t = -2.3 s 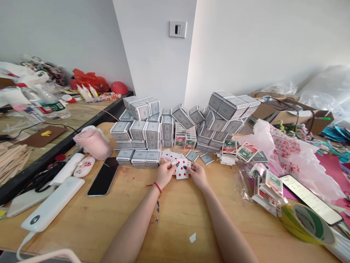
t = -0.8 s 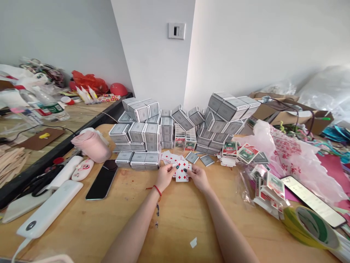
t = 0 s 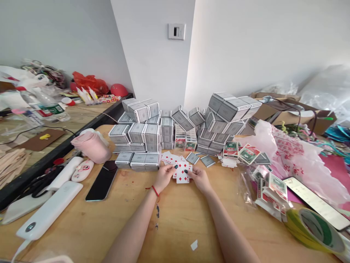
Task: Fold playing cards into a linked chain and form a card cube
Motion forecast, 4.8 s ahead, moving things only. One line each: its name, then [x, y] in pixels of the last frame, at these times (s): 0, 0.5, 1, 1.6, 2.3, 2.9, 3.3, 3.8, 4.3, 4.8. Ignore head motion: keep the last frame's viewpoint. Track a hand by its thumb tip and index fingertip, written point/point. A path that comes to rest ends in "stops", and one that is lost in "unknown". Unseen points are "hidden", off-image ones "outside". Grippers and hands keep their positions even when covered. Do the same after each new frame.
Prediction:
left hand: [177, 168]/[179, 171] [177, 172]/[180, 170] [182, 172]/[182, 170] [183, 171]/[181, 171] [178, 169]/[176, 174] [176, 167]/[176, 178] [176, 166]/[177, 178] [177, 167]/[180, 171] [179, 170]/[178, 173] [181, 172]/[178, 178]

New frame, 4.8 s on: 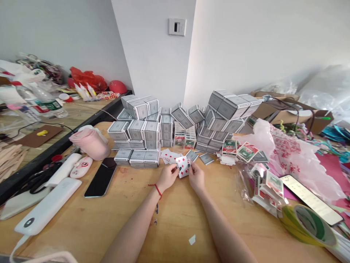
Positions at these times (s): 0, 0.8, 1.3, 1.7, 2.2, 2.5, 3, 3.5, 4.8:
red diamond playing cards: [183, 167] [183, 166] [184, 167] [183, 168] [182, 170] [179, 172] [176, 176] [176, 175] [179, 170]
left hand: [180, 170]/[177, 175] [180, 169]/[176, 174] [181, 170]/[175, 175] [181, 170]/[177, 175] [180, 170]/[178, 176] [182, 168]/[182, 162] [180, 166]/[184, 167] [180, 165]/[182, 169] [175, 166]/[179, 161]
right hand: [188, 167]/[186, 162] [193, 162]/[188, 160] [188, 165]/[184, 162] [187, 165]/[184, 165] [187, 166]/[187, 176] [183, 168]/[182, 176] [178, 172]/[177, 177] [178, 173]/[176, 178] [183, 167]/[186, 166]

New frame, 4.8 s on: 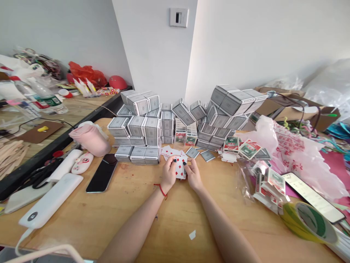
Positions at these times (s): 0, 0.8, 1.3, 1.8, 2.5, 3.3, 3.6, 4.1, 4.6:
left hand: [176, 163]/[180, 158] [176, 163]/[180, 158] [176, 163]/[180, 159] [176, 163]/[180, 160] [176, 165]/[178, 165] [178, 162]/[178, 165] [178, 163]/[179, 164] [179, 164]/[179, 167] [178, 162]/[176, 159]
right hand: [184, 164]/[186, 163] [185, 163]/[186, 162] [186, 164]/[186, 162] [186, 165]/[185, 162] [185, 165]/[185, 165] [184, 164]/[184, 167] [181, 167]/[179, 169] [179, 169]/[177, 172] [185, 163]/[185, 165]

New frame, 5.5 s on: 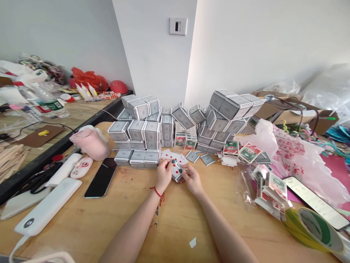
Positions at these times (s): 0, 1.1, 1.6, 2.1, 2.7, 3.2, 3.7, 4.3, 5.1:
red diamond playing cards: [177, 171] [178, 171] [178, 173] [179, 176] [180, 177] [180, 178] [180, 178] [179, 177] [182, 168]
left hand: [172, 163]/[174, 161] [174, 166]/[175, 169] [174, 167]/[177, 165] unknown
right hand: [180, 172]/[180, 169] [183, 170]/[183, 167] [183, 170]/[182, 167] [182, 170]/[183, 170] [182, 170]/[178, 171] [182, 173]/[176, 177] [181, 172]/[176, 174] [179, 173]/[175, 175] [184, 168]/[182, 168]

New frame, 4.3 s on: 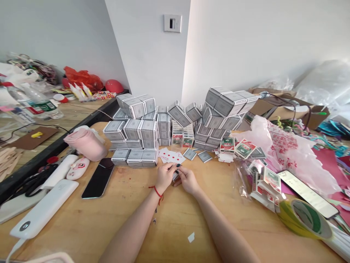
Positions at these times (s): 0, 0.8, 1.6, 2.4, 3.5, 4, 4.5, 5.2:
red diamond playing cards: [176, 175] [179, 166] [178, 167] [178, 169] [180, 169] [181, 163] stops
left hand: [177, 166]/[180, 167] [175, 164]/[176, 167] [176, 165]/[176, 159] [174, 164]/[176, 162] [177, 167]/[183, 168] [178, 168]/[173, 166] [179, 172]/[177, 171] [179, 173]/[176, 174]
right hand: [176, 171]/[172, 173] [182, 165]/[180, 166] [181, 166]/[178, 163] [184, 171]/[180, 159] [185, 163]/[183, 162] [192, 162]/[194, 162] [187, 162]/[179, 158] [185, 165]/[182, 159]

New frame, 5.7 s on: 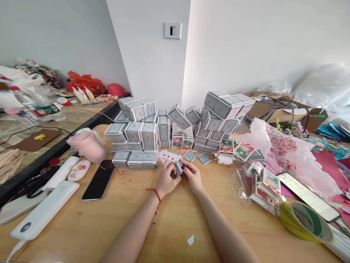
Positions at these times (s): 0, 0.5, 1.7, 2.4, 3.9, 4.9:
left hand: [177, 177]/[175, 177] [177, 177]/[175, 176] [184, 180]/[182, 174] [183, 177]/[181, 162] [176, 168]/[173, 160] [176, 166]/[174, 159]
right hand: [184, 168]/[181, 162] [181, 170]/[179, 164] [187, 164]/[182, 161] [184, 166]/[178, 168] [179, 171]/[176, 168] [178, 170]/[176, 166]

